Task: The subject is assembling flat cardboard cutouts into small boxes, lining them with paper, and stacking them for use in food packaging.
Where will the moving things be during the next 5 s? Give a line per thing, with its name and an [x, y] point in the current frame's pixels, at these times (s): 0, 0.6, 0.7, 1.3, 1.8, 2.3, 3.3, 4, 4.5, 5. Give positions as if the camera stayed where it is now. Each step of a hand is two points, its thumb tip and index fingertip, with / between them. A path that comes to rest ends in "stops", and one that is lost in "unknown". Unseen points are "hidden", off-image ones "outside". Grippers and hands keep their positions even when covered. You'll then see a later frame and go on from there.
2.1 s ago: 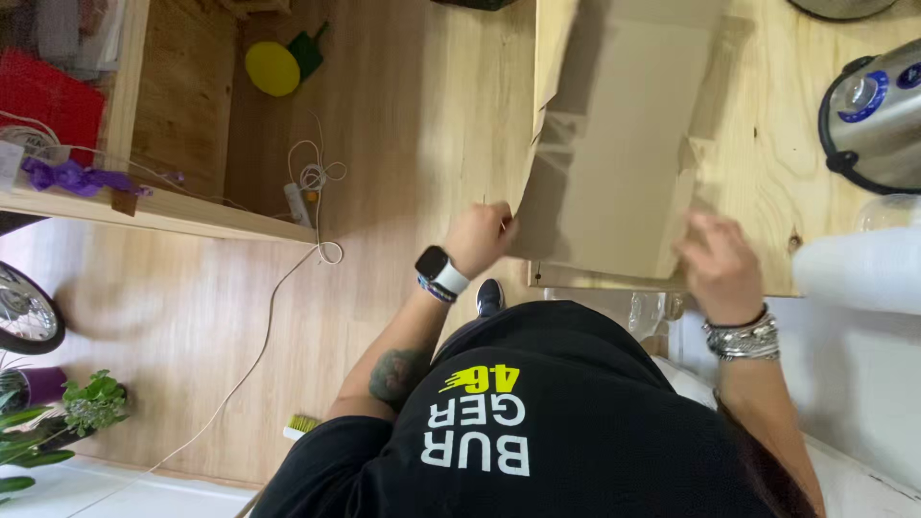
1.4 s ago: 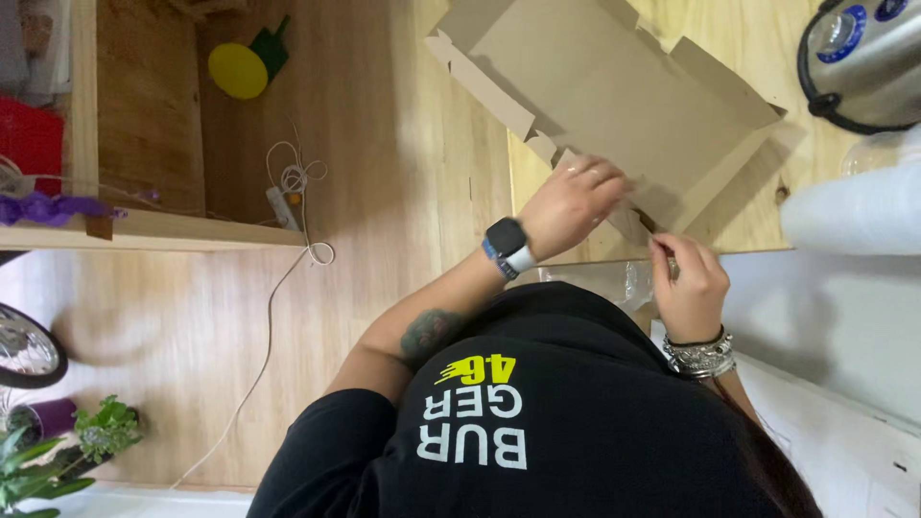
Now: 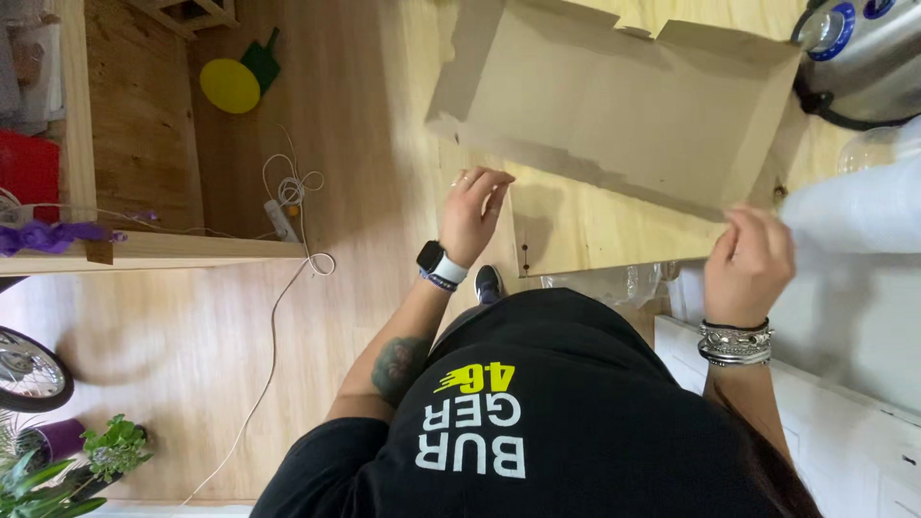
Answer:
brown cardboard box: [616, 108] [628, 101] [626, 104] [712, 105] [709, 87] [707, 92] [656, 170] [734, 131] [737, 144] [734, 134]
left hand: [502, 184]/[510, 181] [580, 184]/[588, 181] [586, 193]/[589, 193] [652, 197]/[658, 196] [648, 186]/[654, 191] [635, 195]/[642, 193] [541, 216]/[556, 198] [625, 185]/[620, 182] [631, 167]/[620, 173] [628, 181]/[624, 182]
right hand: [743, 225]/[730, 214] [671, 179]/[669, 184] [670, 183]/[671, 175] [671, 192]/[665, 173] [667, 179]/[663, 169] [670, 188]/[662, 184] [610, 281]/[636, 243] [640, 244]/[664, 216] [663, 234]/[671, 225] [668, 226]/[671, 221]

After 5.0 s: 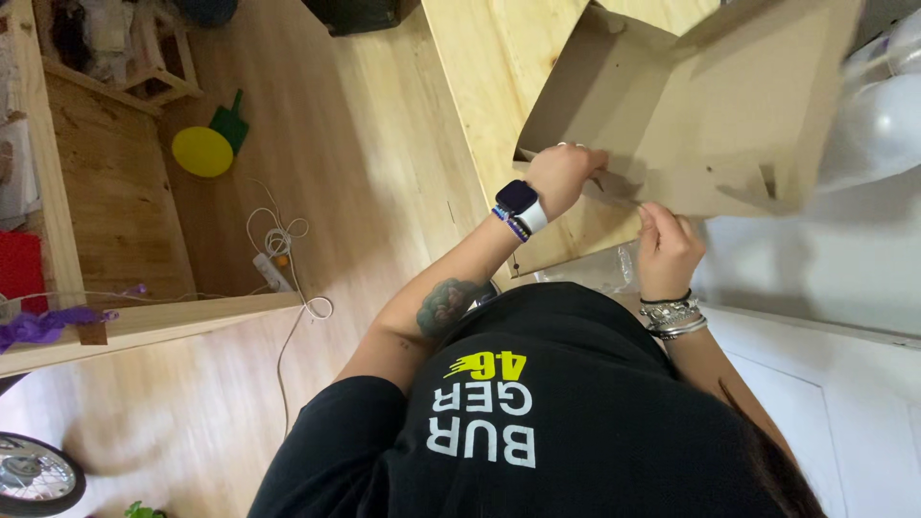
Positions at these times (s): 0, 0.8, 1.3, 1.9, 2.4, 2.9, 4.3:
brown cardboard box: [684, 112] [656, 99] [626, 94] [634, 109] [648, 100] [635, 92] [590, 166]
left hand: [596, 175]/[592, 176] [588, 173]/[595, 177] [590, 181]/[594, 183] [624, 162]/[627, 173] [617, 158]/[626, 158] [608, 159]/[616, 156] [496, 155]/[455, 112]
right hand: [642, 209]/[644, 204] [621, 194]/[626, 192] [607, 201]/[604, 196] [669, 175]/[668, 141] [674, 162]/[658, 135] [660, 170]/[624, 152] [685, 202]/[706, 117]

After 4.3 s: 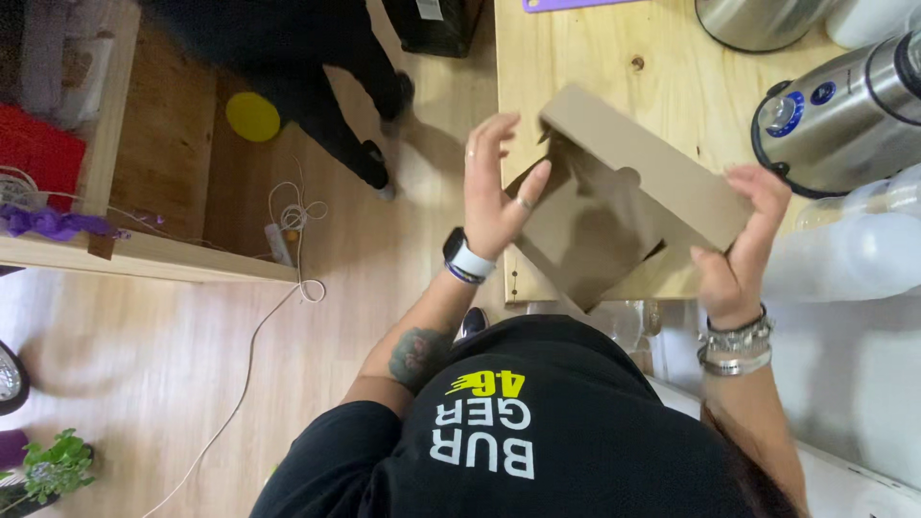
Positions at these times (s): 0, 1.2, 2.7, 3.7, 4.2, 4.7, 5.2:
brown cardboard box: [622, 199] [637, 210] [617, 204] [630, 209] [635, 203] [668, 223] [668, 223]
left hand: [544, 166]/[519, 122] [564, 229]/[549, 150] [545, 221]/[560, 192] [563, 213]/[546, 149] [585, 196]/[545, 114] [420, 153]/[410, 109] [215, 122]/[229, 120]
right hand: [696, 254]/[732, 182] [545, 213]/[541, 234] [536, 230]/[541, 240] [540, 249]/[545, 232] [576, 291]/[575, 249] [559, 259]/[554, 248] [372, 161]/[388, 135]

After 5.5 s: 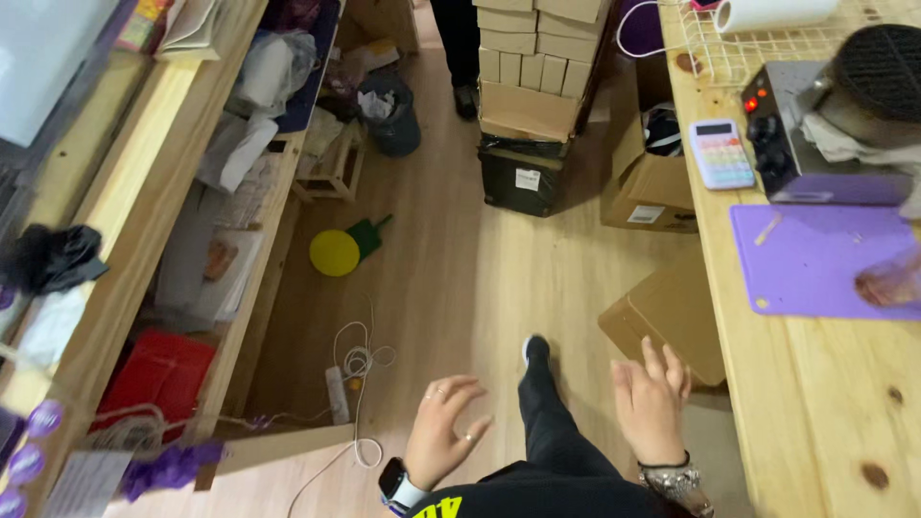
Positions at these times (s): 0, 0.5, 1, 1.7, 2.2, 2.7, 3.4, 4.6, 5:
white paper towel roll: [777, 13] [777, 13] [777, 13] [453, 72] [527, 74] [579, 80] [726, 53] [784, 37] [784, 37]
white paper sheet: hidden hidden hidden hidden hidden outside outside [489, 154] [503, 267]
left hand: [491, 418]/[486, 391] [488, 236]/[479, 220] [446, 200]/[432, 187] [447, 40]/[467, 49] [486, 47]/[501, 49] [480, 3]/outside outside [438, 162]/[470, 144] [463, 276]/[495, 255]
right hand: [617, 365]/[616, 367] [656, 88]/[690, 79] [712, 64]/[755, 72] [460, 128]/[474, 105] [505, 81]/[528, 79] [585, 50]/[576, 65] [727, 27]/[770, 22] [543, 183]/[570, 147] [567, 318]/[558, 266]

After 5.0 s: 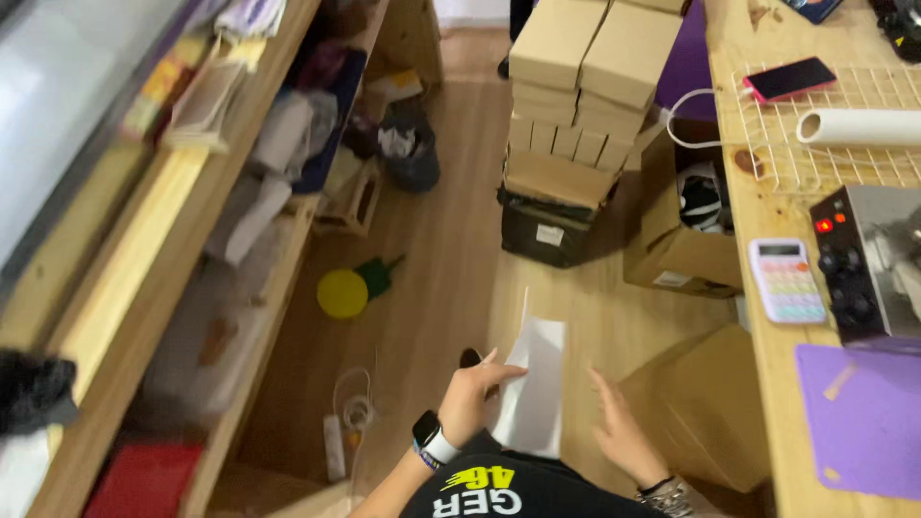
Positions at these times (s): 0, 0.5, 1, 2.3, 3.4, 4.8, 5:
white paper sheet: [532, 386] outside outside outside outside hidden hidden
left hand: [486, 390]/[524, 373] outside outside outside outside outside outside
right hand: [597, 428]/[590, 369] outside outside outside outside outside outside

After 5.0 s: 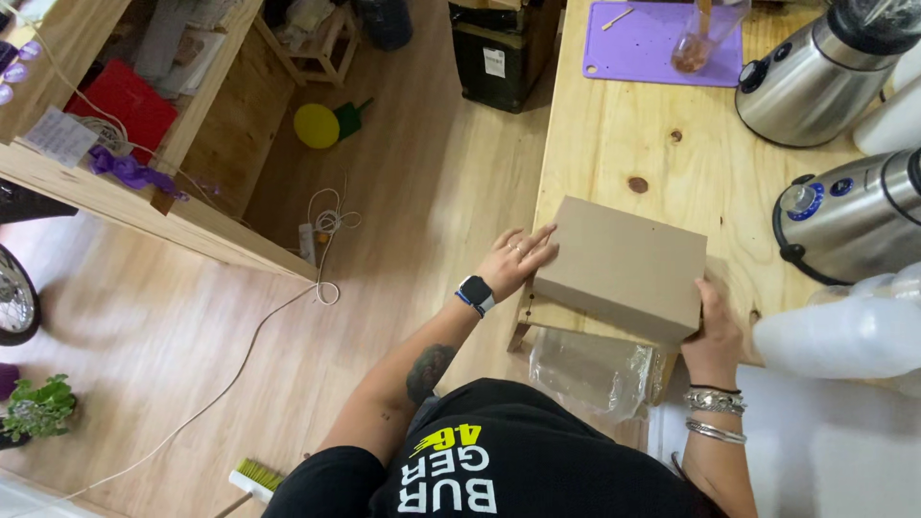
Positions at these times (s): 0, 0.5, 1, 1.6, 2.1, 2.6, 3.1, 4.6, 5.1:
brown cardboard box: [622, 268] [576, 260] [384, 202] [398, 76] outside outside outside outside outside
left hand: [542, 255]/[560, 245] [495, 265]/[500, 238] [312, 219]/[327, 188] [337, 48]/[350, 54] outside outside outside outside [407, 70]/[388, 77]
right hand: [690, 318]/[698, 279] [624, 294]/[648, 273] [424, 220]/[445, 206] [429, 84]/[456, 85] outside outside outside [479, 99]/[490, 100] [474, 150]/[486, 156]

